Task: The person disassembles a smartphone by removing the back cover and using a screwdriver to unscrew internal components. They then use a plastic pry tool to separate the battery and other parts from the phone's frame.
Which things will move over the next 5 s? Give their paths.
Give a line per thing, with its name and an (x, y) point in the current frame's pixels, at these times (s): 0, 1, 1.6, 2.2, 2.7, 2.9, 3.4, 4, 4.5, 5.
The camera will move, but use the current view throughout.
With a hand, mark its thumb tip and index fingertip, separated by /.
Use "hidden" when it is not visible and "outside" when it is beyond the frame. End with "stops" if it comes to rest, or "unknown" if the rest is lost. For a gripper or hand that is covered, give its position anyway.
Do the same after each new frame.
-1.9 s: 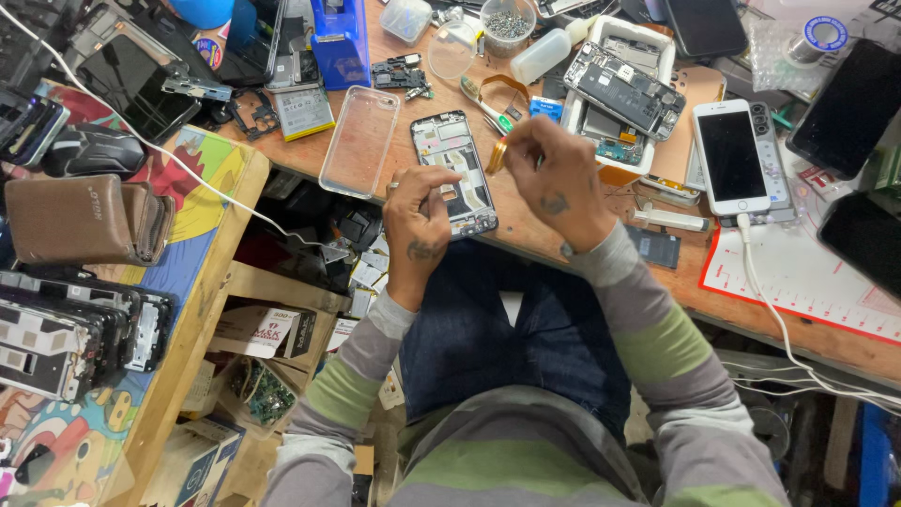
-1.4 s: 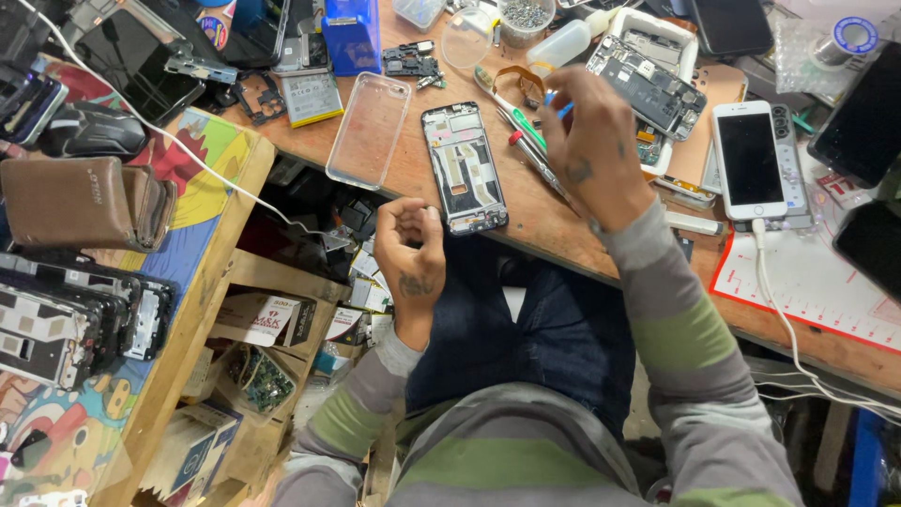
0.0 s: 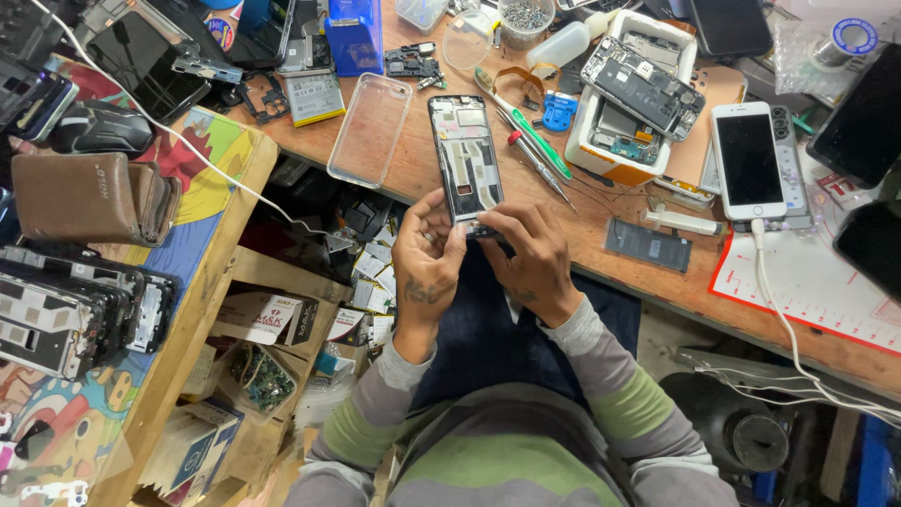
left hand: (463, 224)/(445, 191) (486, 198)/(453, 184) (464, 195)/(447, 176) (462, 195)/(447, 177) (455, 190)/(447, 179) (455, 191)/(447, 178) (454, 186)/(448, 177) (454, 187)/(448, 176) (454, 186)/(448, 176) (427, 130)/(429, 158)
right hand: (482, 238)/(486, 215) (521, 218)/(536, 202) (524, 211)/(527, 195) (527, 207)/(527, 188) (523, 211)/(524, 193) (523, 211)/(522, 193) (521, 211)/(521, 195) (521, 212)/(522, 196) (522, 212)/(522, 195) (521, 217)/(523, 205)

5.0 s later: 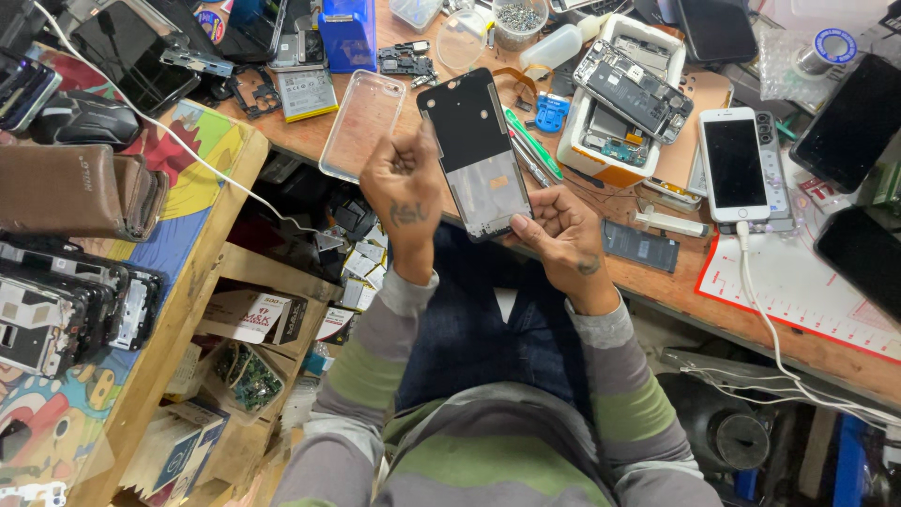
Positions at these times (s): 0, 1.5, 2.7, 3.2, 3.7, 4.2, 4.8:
stripped phone frame with black and silver back: (474, 154) (484, 151) (158, 243) (42, 303) (23, 323) stops
opened phone with white and yellow battery: (255, 30) (255, 30) (255, 30) (255, 30) (255, 30) (255, 30) outside
left hand: (425, 125)/(427, 154) (426, 140)/(428, 106) (266, 287)/(274, 274) (281, 292)/(280, 286) (252, 216)/(253, 203) outside (294, 1)/outside
right hand: (519, 215)/(520, 203) (521, 215)/(527, 199) (198, 258)/(215, 251) outside/(48, 306) (289, 190)/(297, 192) (460, 162)/(465, 161) (435, 177)/(441, 175)

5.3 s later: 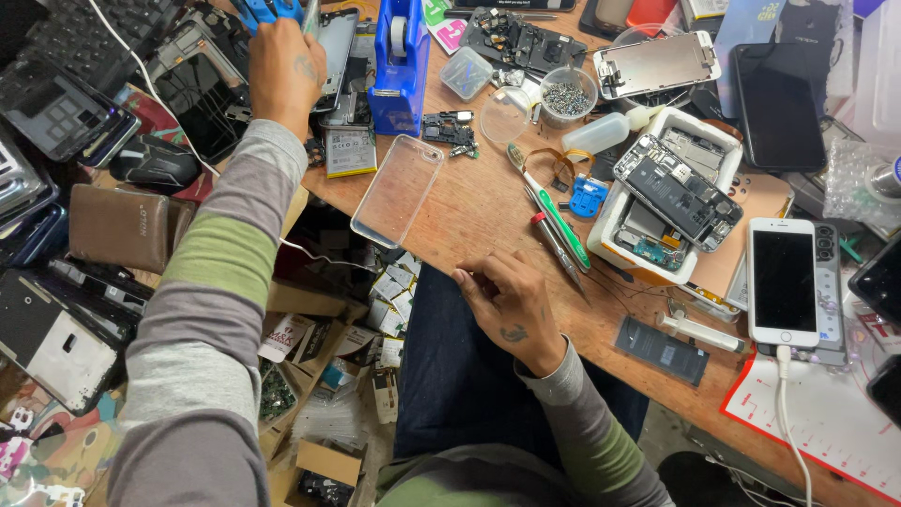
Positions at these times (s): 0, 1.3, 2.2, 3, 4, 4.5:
opened phone with white and yellow battery: (310, 20) (471, 270) (501, 290) (441, 254) (486, 250) (491, 257)
red-capped precision screwdriver: (556, 249) (556, 249) (556, 249) (556, 249) (562, 258) (587, 257)
left hand: (309, 33)/(300, 47) (445, 254)/(469, 250) (444, 273)/(449, 223) (440, 250)/(444, 225) (486, 241)/(465, 201) (485, 256)/(468, 213)
right hand: (454, 276)/(460, 271) (525, 278)/(538, 255) (551, 280)/(571, 249) (553, 289)/(551, 286) (565, 279)/(572, 271) (569, 268)/(617, 239)

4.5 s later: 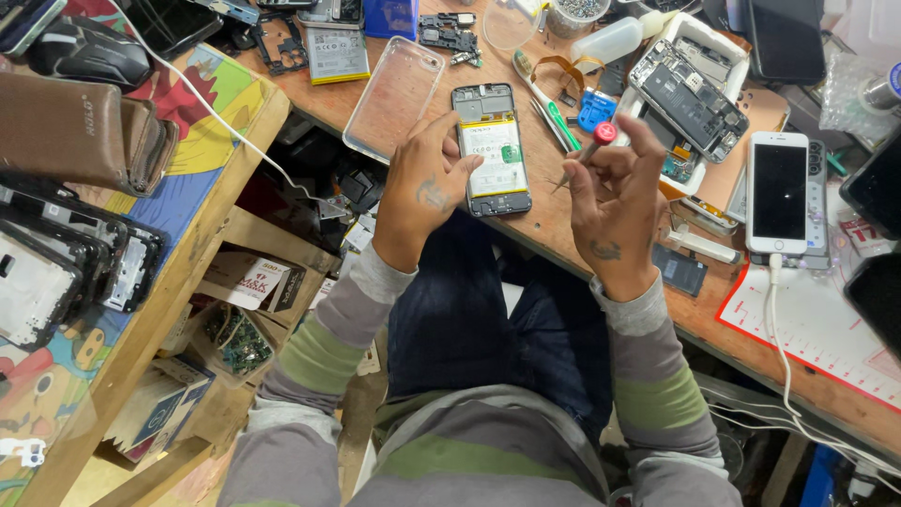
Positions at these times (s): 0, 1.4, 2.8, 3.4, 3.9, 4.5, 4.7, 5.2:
red-capped precision screwdriver: (584, 156) (546, 168) (561, 180) (563, 171) (567, 174) (573, 166) (576, 167) (607, 172)
left hand: (478, 161)/(460, 115) (519, 223)/(503, 158) (517, 221)/(504, 159) (517, 221)/(504, 158) (510, 226)/(507, 160) (514, 224)/(509, 157) (513, 226)/(510, 159) (527, 199)/(525, 190)
right hand: (571, 160)/(623, 121) (531, 173)/(558, 127) (551, 169)/(568, 135) (551, 183)/(578, 139) (553, 173)/(590, 125) (552, 178)/(589, 129) (562, 163)/(602, 116) (597, 168)/(653, 128)

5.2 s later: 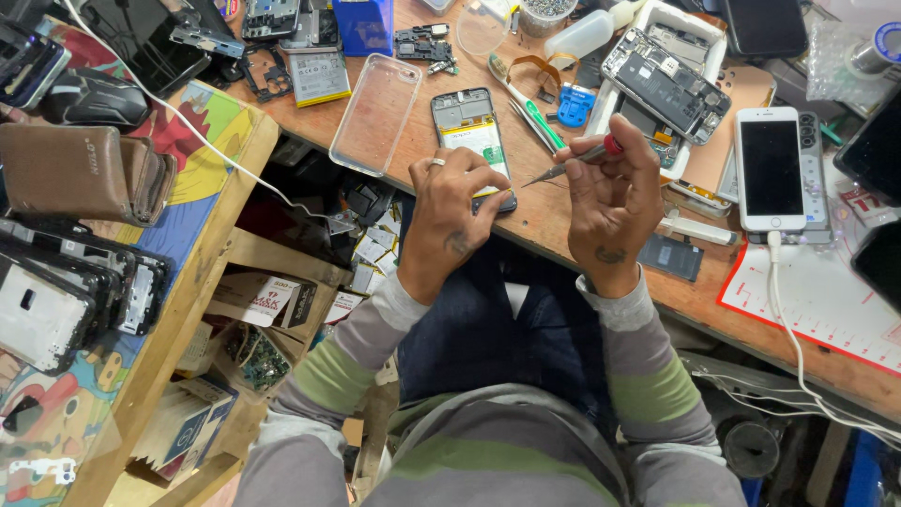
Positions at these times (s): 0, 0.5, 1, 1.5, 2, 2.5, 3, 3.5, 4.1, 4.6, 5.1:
red-capped precision screwdriver: (570, 165) (587, 171) (586, 178) (575, 176) (551, 180) (521, 170) (525, 173) (523, 165) (523, 182) (523, 188) (531, 181)
left hand: (508, 199)/(505, 190) (515, 179)/(516, 179) outside (497, 127)/(500, 117) (487, 156)/(492, 148) stops
right hand: (571, 163)/(617, 120) (584, 169)/(628, 129) (582, 177)/(623, 140) (571, 176)/(618, 138) (546, 182)/(585, 147) (502, 183)/(519, 136) (505, 180)/(526, 136) (510, 189)/(525, 137) (499, 195)/(518, 153) (498, 195)/(517, 156) (507, 191)/(526, 150)

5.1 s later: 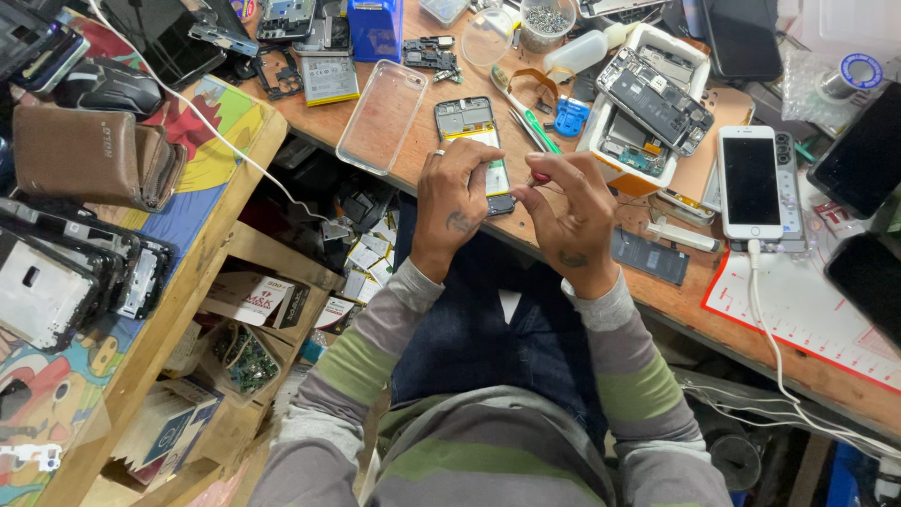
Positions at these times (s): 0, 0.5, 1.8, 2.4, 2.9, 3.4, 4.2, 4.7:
opened phone with white and yellow battery: (474, 156) (475, 155) (475, 156) (473, 155) (490, 167) (490, 167) (480, 159) (476, 159)
red-capped precision screwdriver: (535, 180) (535, 187) (542, 175) (584, 165) (599, 167) (590, 167) (523, 176) (498, 176)
left hand: (489, 160)/(498, 154) (488, 160)/(498, 154) (488, 161)/(499, 154) (528, 206)/(517, 177) (527, 80)/(522, 83) (539, 13)/(530, 7) (480, 122)/(484, 114) (476, 123)/(481, 116)
right hand: (512, 190)/(532, 150) (520, 189)/(540, 158) (536, 181)/(566, 139) (587, 169)/(645, 137) (597, 172)/(659, 140) (588, 173)/(643, 139) (514, 186)/(543, 148) (482, 185)/(499, 145)

